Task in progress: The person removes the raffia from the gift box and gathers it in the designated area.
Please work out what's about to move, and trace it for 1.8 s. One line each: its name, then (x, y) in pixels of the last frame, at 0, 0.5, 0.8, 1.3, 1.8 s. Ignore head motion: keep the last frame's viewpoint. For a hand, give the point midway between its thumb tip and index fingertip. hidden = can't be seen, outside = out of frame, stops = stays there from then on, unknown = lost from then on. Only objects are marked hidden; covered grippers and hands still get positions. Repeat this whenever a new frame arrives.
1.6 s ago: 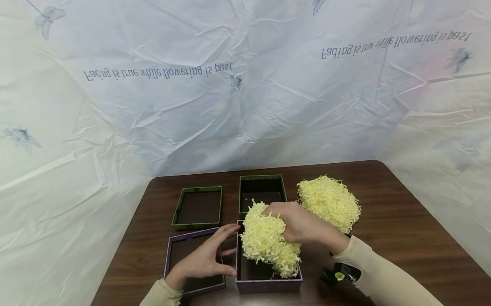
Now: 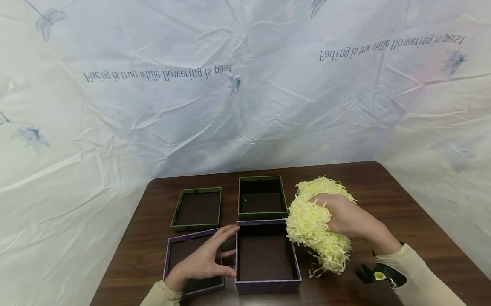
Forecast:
clump of yellow raffia: (316, 234) (330, 244) (338, 252) (347, 260) (351, 266)
right hand: (326, 216) (334, 225) (338, 233) (345, 246) (344, 258)

